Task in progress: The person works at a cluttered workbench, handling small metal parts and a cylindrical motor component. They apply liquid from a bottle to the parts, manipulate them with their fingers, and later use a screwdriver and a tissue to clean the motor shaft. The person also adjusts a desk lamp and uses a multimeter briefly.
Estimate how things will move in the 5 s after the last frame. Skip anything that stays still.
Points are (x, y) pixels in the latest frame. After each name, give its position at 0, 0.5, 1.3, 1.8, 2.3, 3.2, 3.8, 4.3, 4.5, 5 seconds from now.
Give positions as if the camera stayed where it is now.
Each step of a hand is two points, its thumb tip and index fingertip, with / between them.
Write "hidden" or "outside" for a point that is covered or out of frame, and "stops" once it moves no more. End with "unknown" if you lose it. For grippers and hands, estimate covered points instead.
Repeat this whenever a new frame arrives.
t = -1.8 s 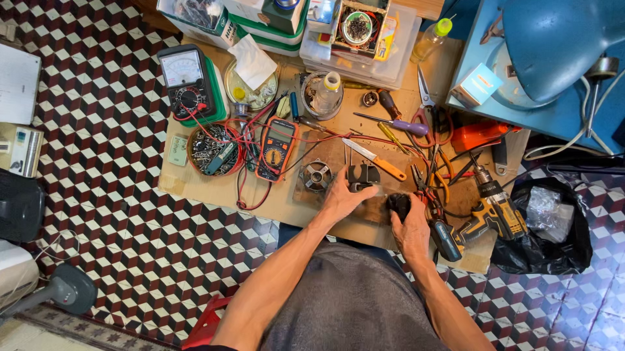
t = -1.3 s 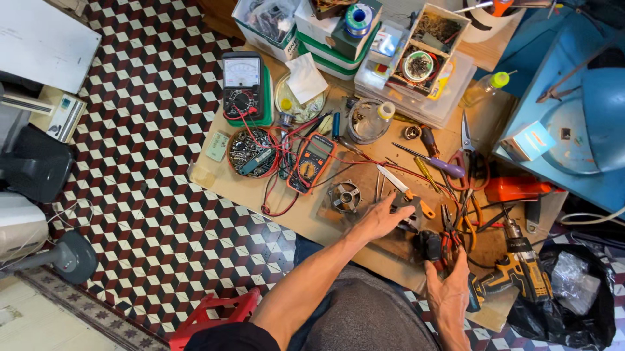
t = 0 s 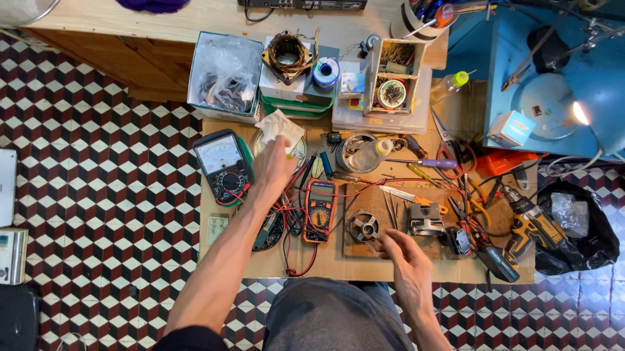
yellow bottle cap: (290, 156) (383, 181) (379, 158) (377, 146) (376, 143) (396, 130) stops
white flip-top bottle with red label: hidden hidden outside outside outside outside outside (495, 192) (454, 196) (418, 202)
left hand: (296, 160)/(285, 144) (387, 197)/(382, 154) (376, 163)/(368, 141) (374, 161)/(369, 137) (370, 161)/(366, 137) (562, 172)/(546, 134) (572, 176)/(565, 146) (504, 195)/(495, 172) (464, 203)/(453, 185) (424, 214)/(419, 180)
right hand: (390, 239)/(388, 230) (394, 179)/(384, 172) (361, 145)/(385, 151) (368, 149)/(379, 132) (364, 145)/(382, 146) outside outside (493, 195)/(499, 183) (481, 168)/(467, 183) (457, 179)/(431, 196)

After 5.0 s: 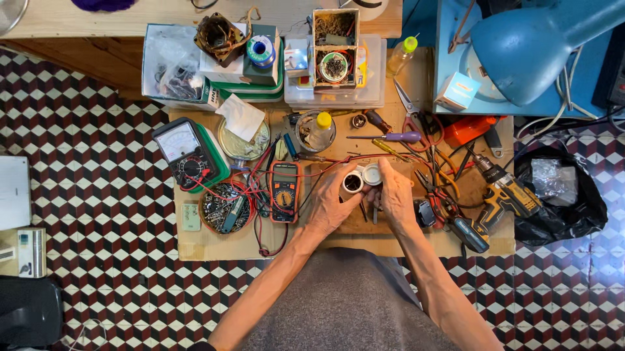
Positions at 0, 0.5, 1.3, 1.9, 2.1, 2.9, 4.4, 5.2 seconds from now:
white flip-top bottle with red label: (353, 184) (367, 193) (361, 208) (368, 211) (364, 208) (362, 208) (336, 175) (336, 173)
handful of small washers: hidden hidden hidden (347, 198) (346, 195) (343, 191) (284, 187) (347, 197)
left hand: (360, 195)/(352, 164) (342, 173)/(361, 173) (338, 162)/(364, 170) (333, 166)/(361, 164) (333, 166)/(359, 165) (332, 165)/(355, 163) (272, 164)/(296, 159) (343, 169)/(369, 169)
right hand: (386, 160)/(368, 178) (362, 209)/(372, 176) (365, 226)/(368, 191) (362, 227)/(374, 195) (360, 225)/(371, 194) (353, 224)/(368, 190) (332, 186)/(341, 161) (361, 197)/(364, 186)

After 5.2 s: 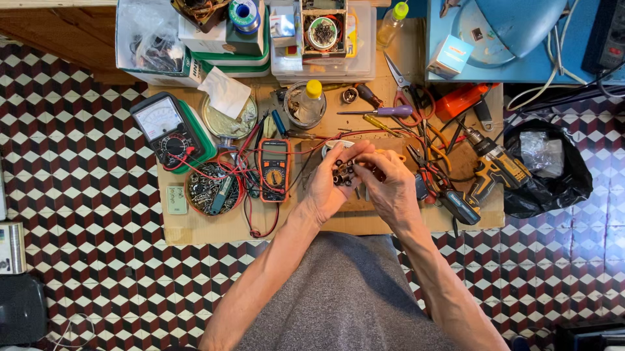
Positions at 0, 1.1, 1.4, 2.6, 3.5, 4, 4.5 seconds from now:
right hand: (358, 170)/(360, 159) (374, 156)/(369, 158) (372, 159)/(371, 158) (375, 168)/(367, 162) (342, 184)/(343, 172) (339, 178)/(342, 168) (353, 166)/(350, 170)

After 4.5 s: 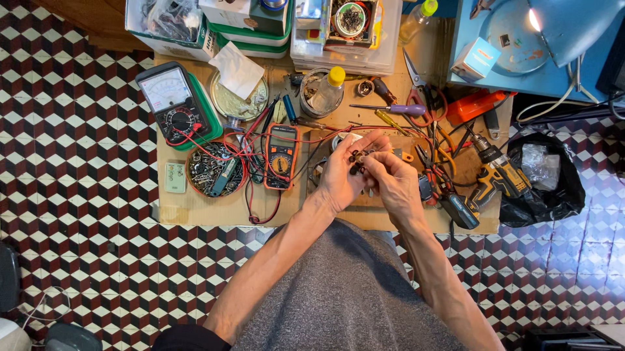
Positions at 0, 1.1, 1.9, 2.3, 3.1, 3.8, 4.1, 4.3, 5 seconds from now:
small pale washer: hidden (380, 160) (376, 145) (375, 146) (374, 140) hidden hidden hidden hidden
left hand: (348, 133)/(378, 133) (355, 139)/(365, 145) (361, 149)/(369, 146) (361, 147)/(369, 144) (364, 147)/(373, 141) (361, 146)/(369, 141) (362, 147)/(368, 144) (361, 144)/(366, 142) (356, 139)/(368, 136)
right hand: (369, 160)/(365, 165) (401, 154)/(384, 153) (386, 150)/(384, 142) (382, 150)/(387, 139) (381, 142)/(383, 138) (379, 141)/(385, 132) (377, 147)/(383, 130) (374, 147)/(380, 124) (370, 163)/(374, 156)

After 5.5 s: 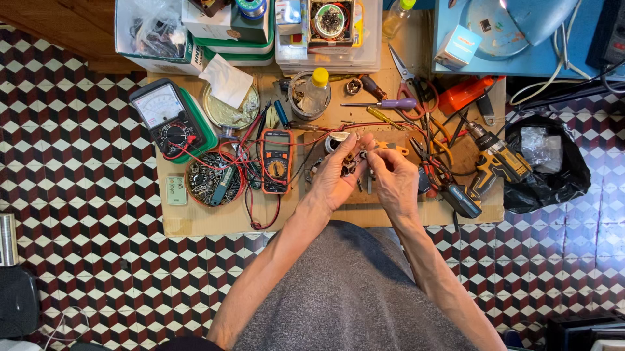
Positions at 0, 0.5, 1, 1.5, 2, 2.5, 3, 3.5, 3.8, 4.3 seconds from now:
handful of small washers: (350, 163) (347, 162) (348, 165) (351, 164) (324, 156) (291, 161) (310, 145) (319, 131) (318, 125) (314, 123)
small metal washer: (363, 154) (371, 154) (362, 140) (362, 140) hidden hidden hidden hidden hidden hidden
left hand: (350, 137)/(359, 133) (346, 136)/(356, 134) (351, 142)/(359, 143) (353, 144)/(360, 144) (321, 133)/(327, 130) (282, 137)/(288, 132) (303, 126)/(309, 121) (312, 103)/(320, 99) (310, 91)/(317, 92) (305, 87)/(311, 84)
right hand: (372, 155)/(370, 156) (380, 153)/(375, 157) (370, 144)/(368, 145) (364, 140)/(364, 142) (411, 176)/(417, 161) (340, 161)/(349, 125) (352, 144)/(348, 143) (364, 131)/(350, 135) (366, 127)/(351, 130) (370, 125)/(354, 128)

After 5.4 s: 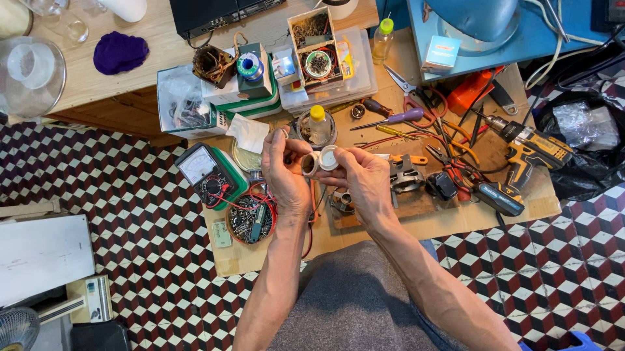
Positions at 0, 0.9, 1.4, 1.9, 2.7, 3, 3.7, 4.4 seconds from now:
white flip-top bottle with red label: (312, 165) (318, 165) (333, 178) (362, 179) (497, 112) (543, 20) (543, 12) (543, 12)
left hand: (275, 135)/(286, 130) (268, 140)/(276, 131) (324, 155)/(339, 153) (351, 147)/(359, 147) (395, 133)/(398, 131) (399, 142)/(400, 136) (371, 154)/(383, 142) (378, 142)/(383, 136)
right hand: (340, 150)/(328, 155) (359, 151)/(345, 154) (370, 162)/(356, 164) (371, 169)/(359, 154) (481, 121)/(496, 97) (524, 30)/outside (419, 132)/(410, 134) (387, 165)/(388, 155)

